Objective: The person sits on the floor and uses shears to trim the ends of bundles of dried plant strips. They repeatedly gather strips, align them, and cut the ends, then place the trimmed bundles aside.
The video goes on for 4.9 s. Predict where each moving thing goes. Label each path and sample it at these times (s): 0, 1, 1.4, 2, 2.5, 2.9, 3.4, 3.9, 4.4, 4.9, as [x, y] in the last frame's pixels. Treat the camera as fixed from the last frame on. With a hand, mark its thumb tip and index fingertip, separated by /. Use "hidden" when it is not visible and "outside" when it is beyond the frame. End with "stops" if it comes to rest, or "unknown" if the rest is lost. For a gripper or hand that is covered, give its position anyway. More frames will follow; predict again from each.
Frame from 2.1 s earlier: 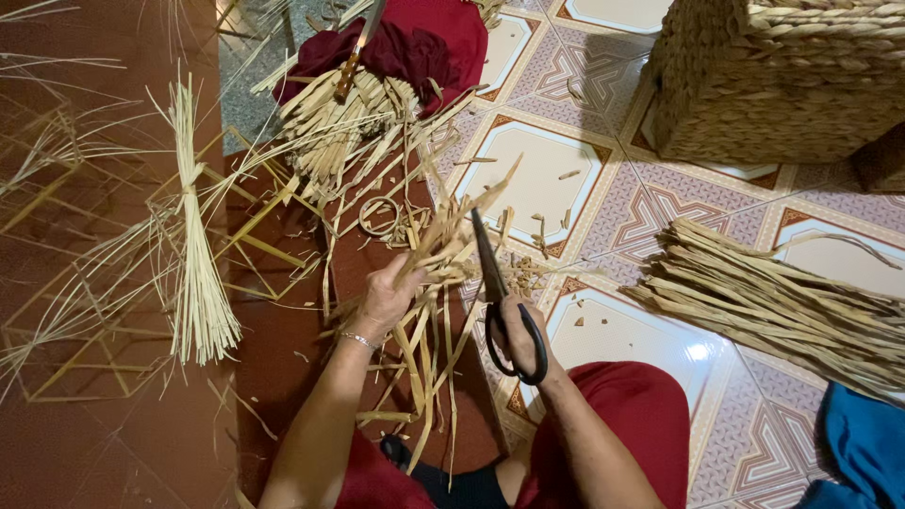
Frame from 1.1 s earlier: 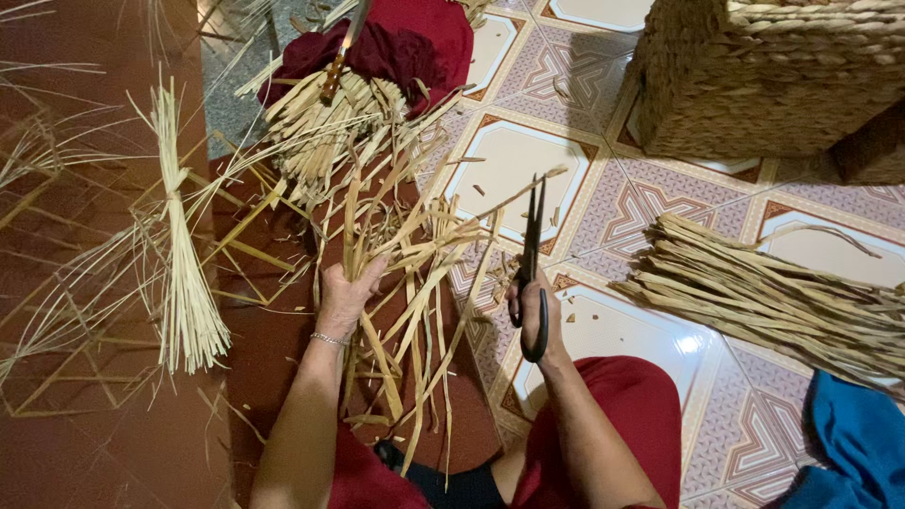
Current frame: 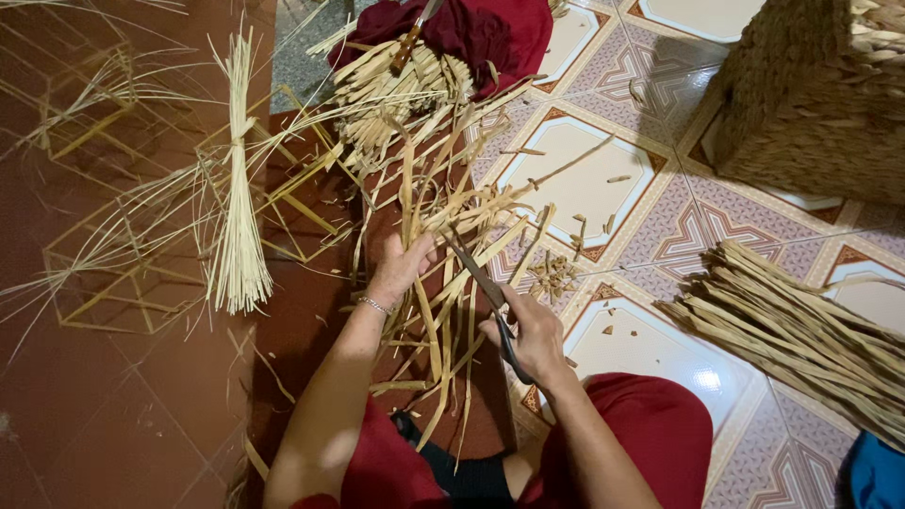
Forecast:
black-handled shears: [493, 300] [544, 282] [562, 282] [573, 284] [578, 311] [578, 311] [578, 311] [578, 311] [578, 311] [576, 298]
bundle of long dried plant strips: [419, 229] [394, 217] [397, 215] [397, 193] [484, 158] [687, 240] [853, 356] [853, 358] [795, 352] [795, 352]
bundle of flat dried plant strips: [450, 311] [450, 311] [450, 311] [450, 311] [450, 311] [450, 311] [450, 311] [450, 311] [472, 300] [455, 277]
left hand: [431, 236]/[432, 250] [415, 231]/[420, 235] [416, 228]/[420, 236] [414, 223]/[420, 235] [493, 208]/[488, 203] [652, 336]/[643, 221] [563, 310]/[547, 267] [493, 313]/[434, 254] [461, 328]/[413, 270] [430, 296]/[432, 286]
right hand: [484, 326]/[500, 287] [570, 277]/[524, 275] [583, 276]/[539, 276] [556, 302]/[581, 291] [490, 348]/[516, 270] [609, 290]/[617, 266] outside/[896, 338] [901, 357]/[888, 364] [822, 365]/[832, 395] [557, 308]/[574, 301]

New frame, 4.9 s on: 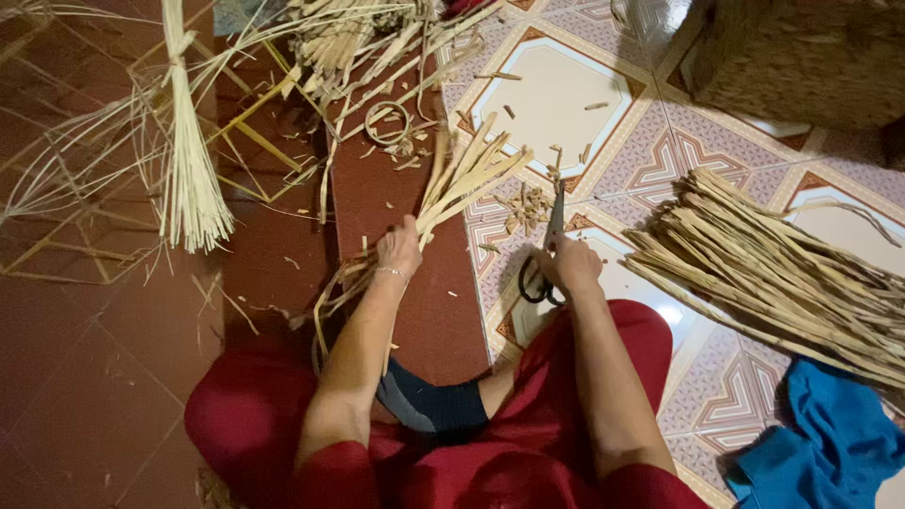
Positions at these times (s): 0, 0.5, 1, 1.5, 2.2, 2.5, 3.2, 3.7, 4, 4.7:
black-handled shears: [552, 243] [554, 240] [558, 234] [622, 206] [615, 202] [617, 196] [640, 214] [608, 212] [561, 223] [544, 233]
bundle of flat dried plant strips: [424, 219] [442, 242] [441, 247] [447, 231] [447, 231] [447, 231] [421, 241] [437, 221] [452, 204] [469, 218]
left hand: [406, 242]/[408, 231] [438, 269]/[434, 260] [423, 271]/[428, 257] [368, 180]/[363, 143] [364, 123]/[365, 128] [363, 87]/[368, 91] [359, 257]/[364, 245] [447, 195]/[438, 189] [454, 190]/[457, 187] [472, 212]/[473, 215]
right hand: [533, 254]/[550, 247] [551, 262]/[568, 245] [553, 248]/[581, 237] [609, 212]/[618, 218] [603, 212]/[615, 216] [605, 200]/[613, 203] [629, 206]/[626, 212] [617, 209]/[592, 211] [566, 221]/[547, 238] [543, 236]/[531, 239]

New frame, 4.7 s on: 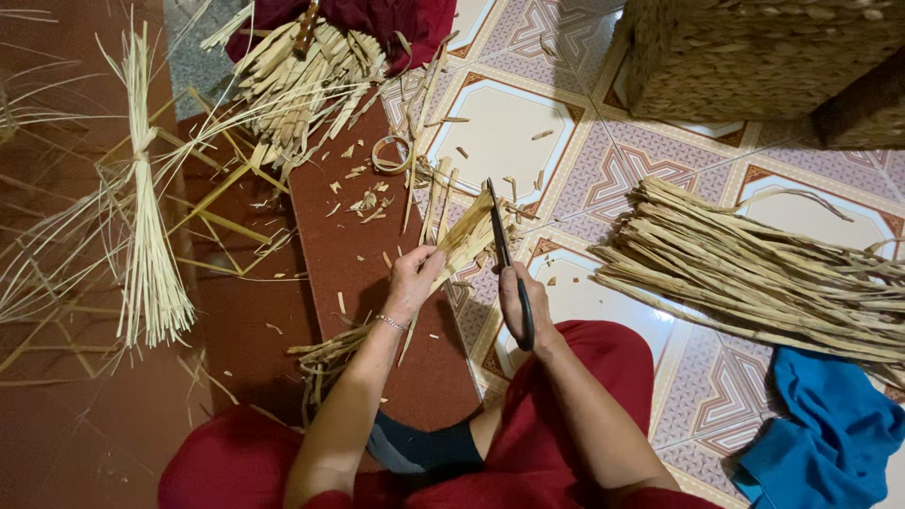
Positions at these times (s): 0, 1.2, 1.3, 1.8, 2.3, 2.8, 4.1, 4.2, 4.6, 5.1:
black-handled shears: [508, 266] [543, 249] [540, 250] [545, 244] [539, 246] [538, 246] [526, 253] [527, 254] [517, 257] [517, 256]
bundle of flat dried plant strips: [438, 262] [414, 261] [414, 261] [373, 276] [364, 276] [394, 263] [443, 270] stops
left hand: [441, 256]/[443, 257] [410, 229]/[402, 230] [410, 235]/[407, 235] [326, 275]/[326, 276] [351, 239]/[353, 247] [388, 220]/[383, 221] [452, 267]/[450, 265] [451, 268]/[451, 263] [449, 266]/[448, 261] [453, 272]/[452, 269]
right hand: [508, 268]/[499, 272] [541, 242]/[532, 261] [537, 242]/[529, 263] [540, 237]/[532, 256] [535, 237]/[530, 256] [534, 238]/[527, 257] [515, 261]/[531, 248] [517, 260]/[531, 249] [515, 261]/[518, 250] [512, 255]/[513, 252]

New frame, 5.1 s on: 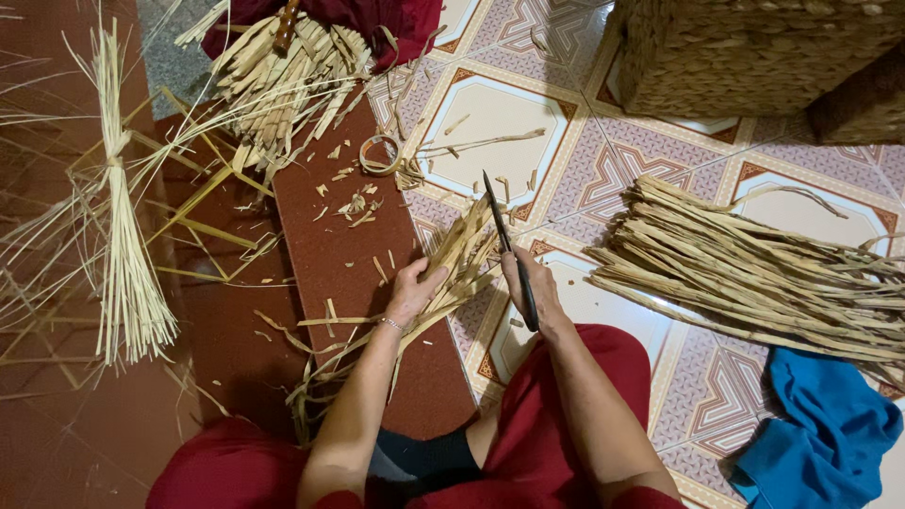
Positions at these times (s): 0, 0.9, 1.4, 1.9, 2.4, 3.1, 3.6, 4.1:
black-handled shears: [511, 254] [537, 255] [504, 275] [493, 271] [504, 264] [573, 252] [484, 269] [534, 251]
bundle of flat dried plant strips: [434, 276] [433, 285] [422, 275] [421, 278] [424, 281] [440, 316] [436, 300] [433, 301]
left hand: [446, 271]/[445, 266] [449, 288]/[438, 286] [437, 273]/[432, 267] [438, 281]/[435, 274] [439, 282]/[435, 273] [455, 317]/[443, 324] [456, 306]/[448, 288] [444, 299]/[443, 299]
right hand: [506, 254]/[507, 250] [539, 245]/[524, 265] [499, 265]/[495, 289] [489, 266]/[489, 286] [506, 256]/[495, 280] [592, 234]/[555, 249] [453, 290]/[470, 269] [506, 256]/[524, 241]

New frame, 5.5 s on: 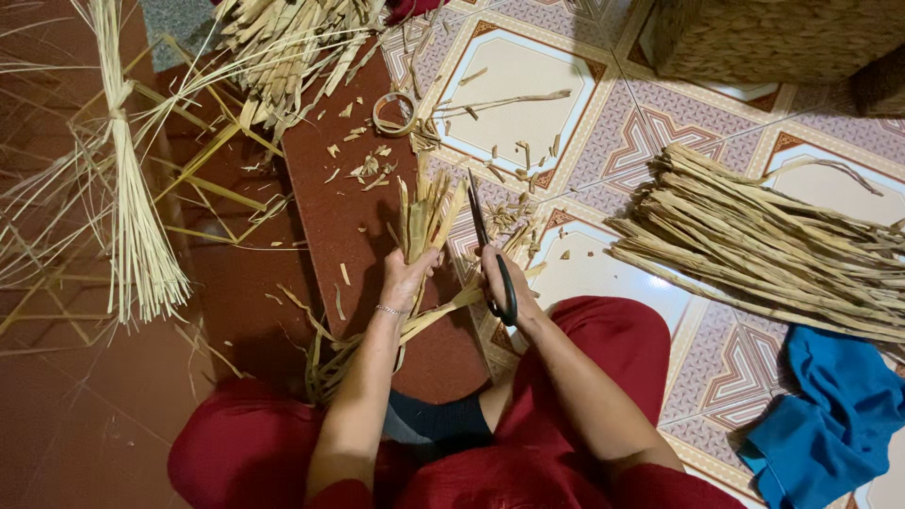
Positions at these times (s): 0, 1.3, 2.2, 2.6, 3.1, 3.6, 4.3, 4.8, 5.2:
black-handled shears: [486, 250] [596, 219] [495, 241] [494, 241] [510, 233] [488, 241] [529, 222] [503, 258] [512, 248]
bundle of flat dried plant strips: [417, 252] [460, 290] [411, 252] [412, 252] [417, 251] [416, 251] [414, 254] [421, 255] [439, 270]
left hand: [436, 251]/[432, 249] [473, 305]/[462, 295] [432, 252]/[433, 248] [431, 250]/[434, 249] [435, 248]/[434, 244] [433, 248]/[434, 244] [431, 247]/[435, 245] [436, 249]/[426, 237] [455, 265]/[460, 271]
right hand: [487, 248]/[481, 266] [623, 212]/[578, 214] [500, 238]/[482, 248] [497, 240]/[483, 248] [502, 239]/[500, 242] [491, 245]/[488, 263] [516, 221]/[522, 236] [490, 240]/[500, 236] [463, 237]/[458, 220]

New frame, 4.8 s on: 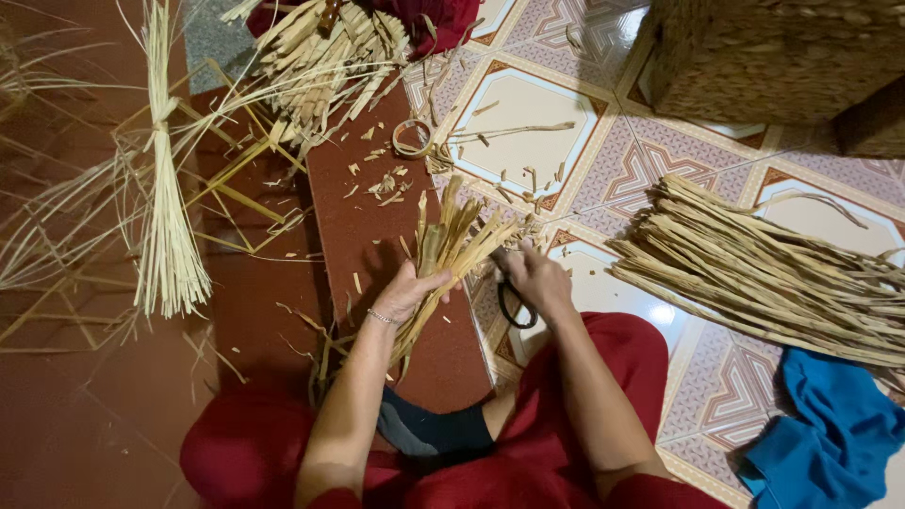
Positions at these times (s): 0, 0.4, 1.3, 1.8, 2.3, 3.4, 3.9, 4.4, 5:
black-handled shears: [511, 283] [518, 274] [518, 274] [518, 274] [518, 274] [518, 274] [518, 274] [518, 274] [514, 265]
bundle of flat dried plant strips: [433, 276] [451, 289] [440, 293] [419, 253] [348, 155] [436, 244] [444, 253] [398, 243] [387, 239]
left hand: [449, 269]/[438, 260] [466, 284]/[469, 292] [473, 302]/[458, 269] [454, 243]/[421, 217] [305, 85]/[317, 92] [444, 256]/[424, 232] [451, 264]/[458, 245] [411, 238]/[415, 241] [388, 233]/[401, 231]
right hand: [499, 264]/[508, 262] [476, 257]/[470, 243] [464, 243]/[443, 210] [508, 220]/[507, 162] [399, 253]/[404, 223] [490, 221]/[486, 214] [519, 212]/[521, 213] [537, 259]/[548, 246] [530, 273]/[535, 257]

